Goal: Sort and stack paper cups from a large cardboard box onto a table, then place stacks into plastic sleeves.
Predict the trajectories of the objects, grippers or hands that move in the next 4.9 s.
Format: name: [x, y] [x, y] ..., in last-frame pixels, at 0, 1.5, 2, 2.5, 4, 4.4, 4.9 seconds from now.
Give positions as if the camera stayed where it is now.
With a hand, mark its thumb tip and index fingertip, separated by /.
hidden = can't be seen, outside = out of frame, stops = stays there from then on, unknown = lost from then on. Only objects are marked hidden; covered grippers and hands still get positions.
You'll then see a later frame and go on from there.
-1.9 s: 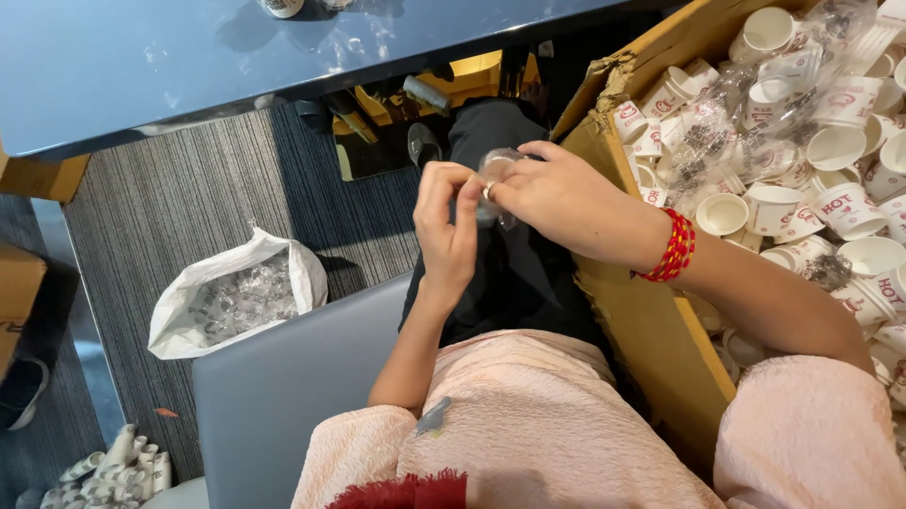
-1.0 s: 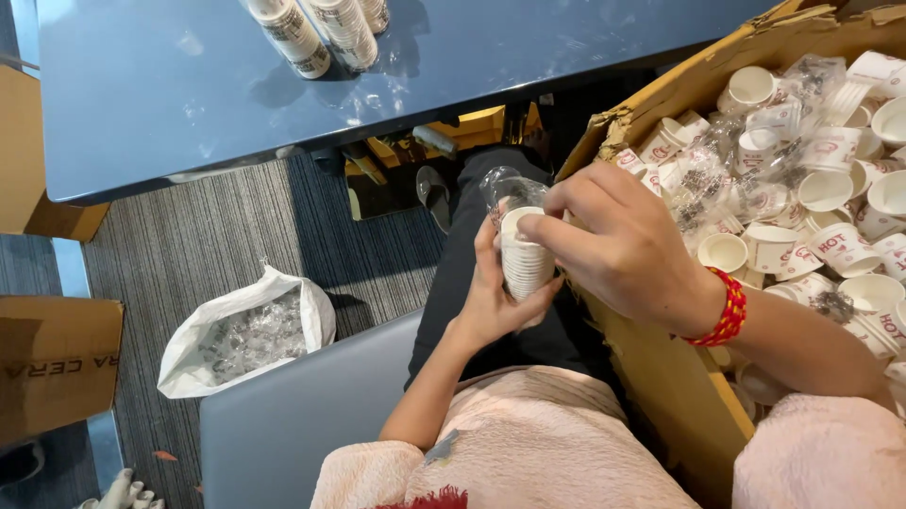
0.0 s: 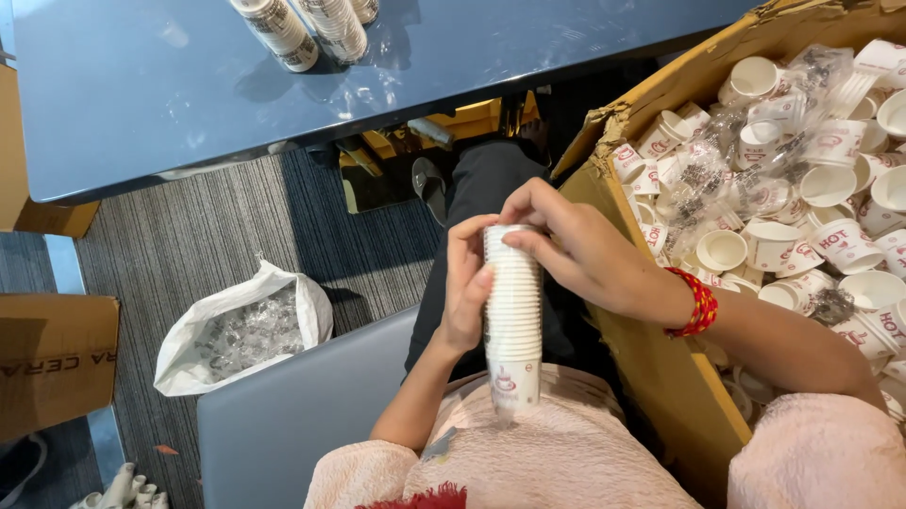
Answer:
sleeved stack of paper cups: [512, 314] outside stops
smartphone: hidden hidden outside outside [58, 57] [110, 56] [150, 24]
left hand: [499, 279]/[492, 227] [428, 15]/outside unknown
right hand: [512, 241]/[510, 221] [503, 282]/[483, 216] [513, 320]/[482, 256] [509, 278]/[482, 238] [506, 308]/[474, 246] [495, 310]/[469, 249] [492, 294]/[473, 238]

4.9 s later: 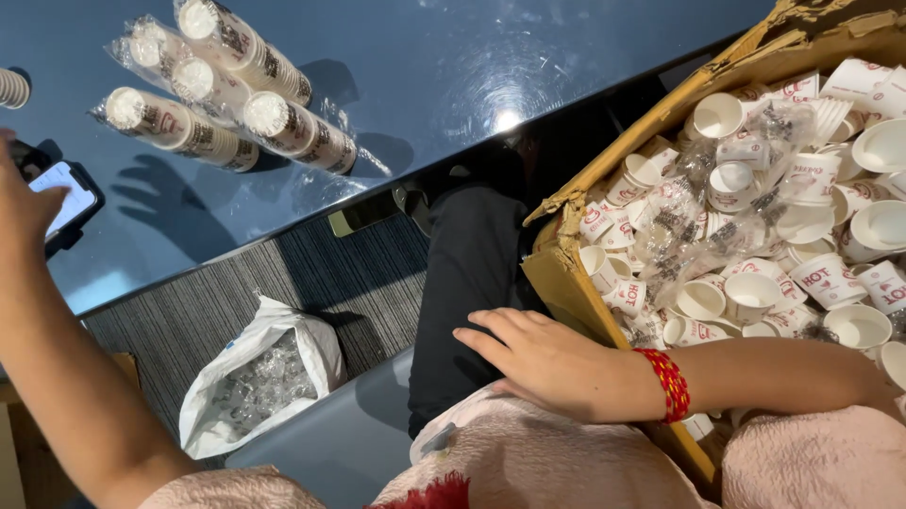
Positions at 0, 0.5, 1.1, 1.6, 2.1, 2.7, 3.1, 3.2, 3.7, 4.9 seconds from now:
stack of white paper cups: hidden hidden hidden hidden hidden [728, 239] [689, 270] [683, 271] [746, 319] [669, 311]
left hand: [71, 199]/[24, 155] [405, 191]/[394, 129] [445, 219]/[423, 144] [662, 261]/[733, 216] [628, 281]/[658, 252] [632, 277]/[644, 236] [634, 277]/[653, 230] [633, 277]/[653, 229] [636, 276]/[659, 226] [631, 265]/[658, 227]
right hand: [493, 392]/[463, 332] [510, 397]/[480, 341] [619, 312]/[632, 245] [737, 265]/[737, 240] [691, 249]/[698, 203] [742, 230]/[740, 224] [688, 262]/[697, 249] [679, 272]/[690, 251] [775, 290]/[747, 277] [684, 301]/[676, 282]

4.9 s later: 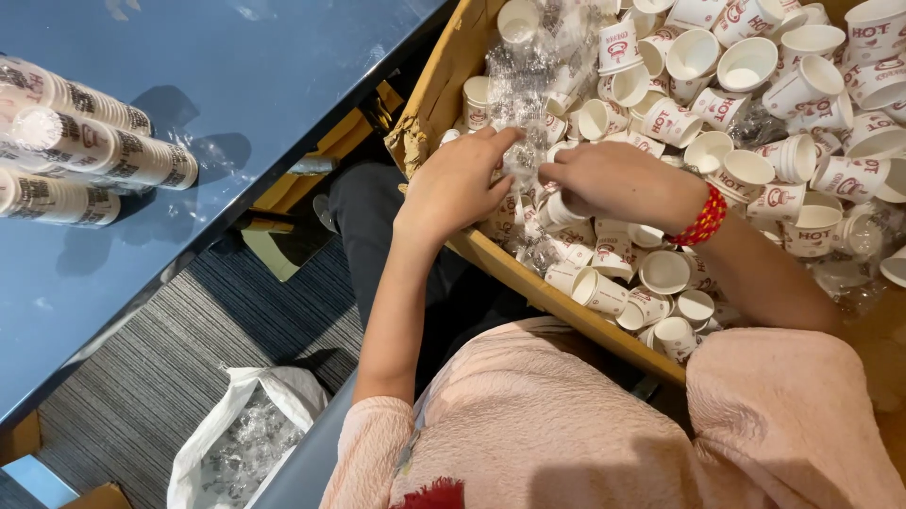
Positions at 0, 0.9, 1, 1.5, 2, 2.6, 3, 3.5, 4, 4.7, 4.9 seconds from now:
stack of white paper cups: [565, 208] [569, 171] [565, 167] [572, 190] [650, 114] [635, 159] [618, 162] [579, 184] [570, 172] [564, 189] [563, 183]
left hand: [509, 178]/[517, 135] [507, 175]/[518, 132] [508, 175]/[517, 130] [509, 166]/[512, 116] [505, 153]/[515, 106] [558, 186]/[565, 162] [569, 193]/[582, 96] [565, 220]/[569, 104] [568, 213]/[559, 127] [569, 222]/[560, 152] [566, 215]/[561, 141]
right hand: [572, 193]/[560, 180] [590, 171]/[546, 162] [595, 157]/[546, 147] [596, 189]/[542, 186] [687, 108]/[641, 85] [638, 155]/[621, 134] [644, 166]/[591, 144] [595, 176]/[569, 153] [614, 98]/[621, 51] [575, 145]/[551, 103] [597, 46]/[608, 11]

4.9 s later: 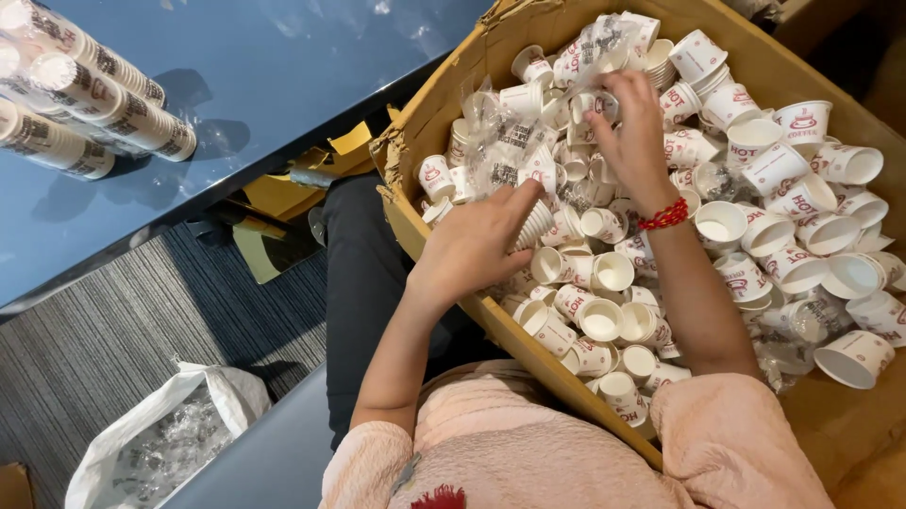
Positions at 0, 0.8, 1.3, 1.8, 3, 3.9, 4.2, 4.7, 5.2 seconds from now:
stack of white paper cups: [531, 223] [531, 225] [530, 206] [530, 215] [531, 218] [530, 221] [531, 217] [514, 192] [537, 213]
left hand: [529, 254]/[535, 185] [527, 252]/[545, 189] [529, 245]/[514, 125] [541, 238]/[548, 161] [533, 246]/[543, 174] [534, 249]/[524, 190] [539, 244]/[532, 181] [538, 205]/[509, 143] [539, 242]/[545, 161]
right hand: [587, 115]/[600, 89] [554, 129]/[565, 83] [573, 144]/[561, 138] [574, 206]/[520, 172] [556, 158]/[550, 154] [529, 191]/[528, 182] [523, 232]/[512, 198] [565, 150]/[554, 162] [568, 217]/[552, 203]

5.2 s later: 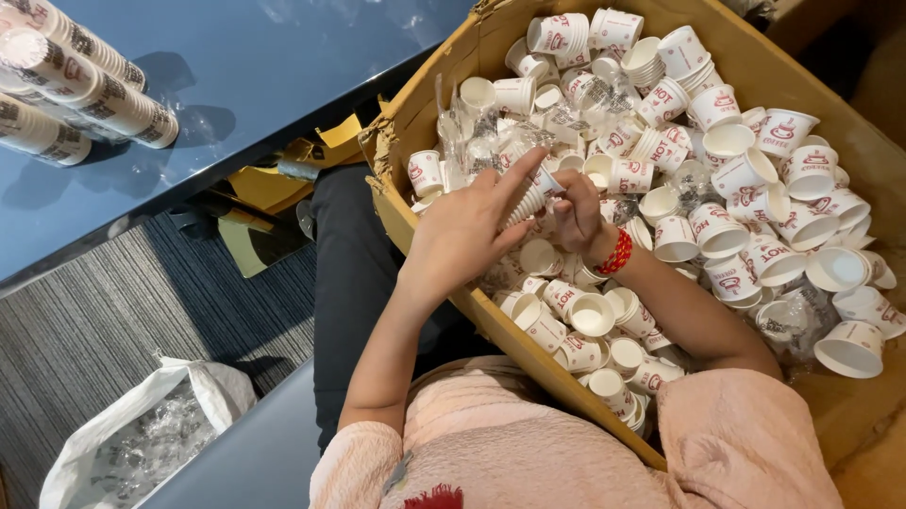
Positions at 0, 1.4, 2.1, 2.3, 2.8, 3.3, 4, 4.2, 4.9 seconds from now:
stack of white paper cups: [528, 198] [533, 195] [521, 184] [508, 162] [465, 193] [542, 264] [439, 221] [436, 222] [428, 208]
left hand: [530, 226]/[537, 143] [523, 238]/[561, 153] [524, 219]/[523, 120] [510, 194]/[489, 113] [422, 165]/[391, 131] [530, 245]/[546, 210] [383, 177]/[435, 174] [375, 176]/[429, 172] [367, 166]/[425, 156]
right hand: [559, 202]/[542, 190] [563, 203]/[563, 197] [542, 199]/[556, 161] [539, 189]/[558, 141] [542, 215]/[539, 199] [535, 288]/[572, 305] [489, 227]/[483, 207] [493, 239]/[479, 219] [588, 290]/[566, 280]

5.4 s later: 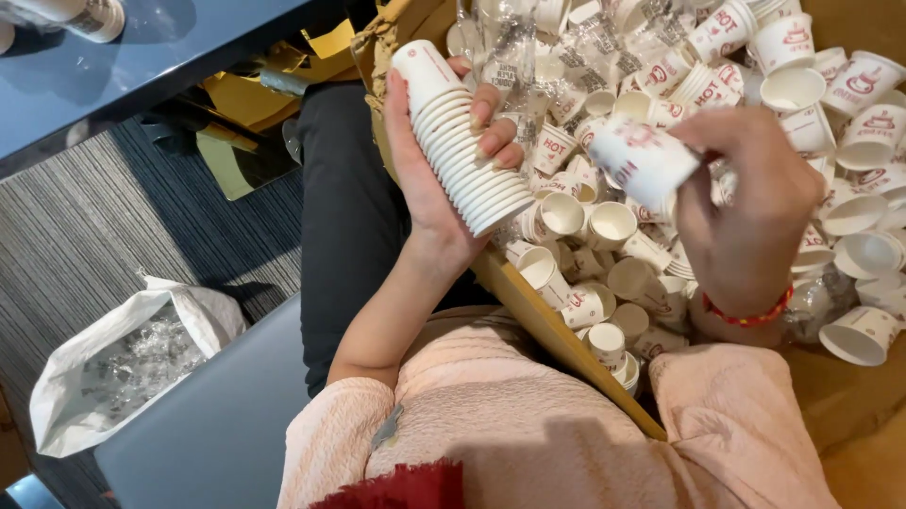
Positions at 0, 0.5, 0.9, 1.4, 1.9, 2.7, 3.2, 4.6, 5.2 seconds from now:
stack of white paper cups: [459, 139] [482, 192] [260, 141] outside outside stops
white printed paper cup: [644, 160] [529, 277] hidden hidden hidden hidden hidden hidden hidden
clear plastic sleeve: hidden hidden hidden hidden hidden [515, 54] [293, 152] [195, 17] outside
left hand: [392, 81]/[463, 72] [401, 147]/[482, 131] [270, 155]/[224, 110] outside [214, 72]/[125, 79] [306, 223]/[289, 210] [172, 147]/[159, 117] [210, 57]/[199, 21] outside
right hand: [661, 157]/[665, 153] [548, 255]/[556, 256] [352, 190]/[302, 107] [171, 17]/outside outside outside [226, 44]/[225, 50] outside outside

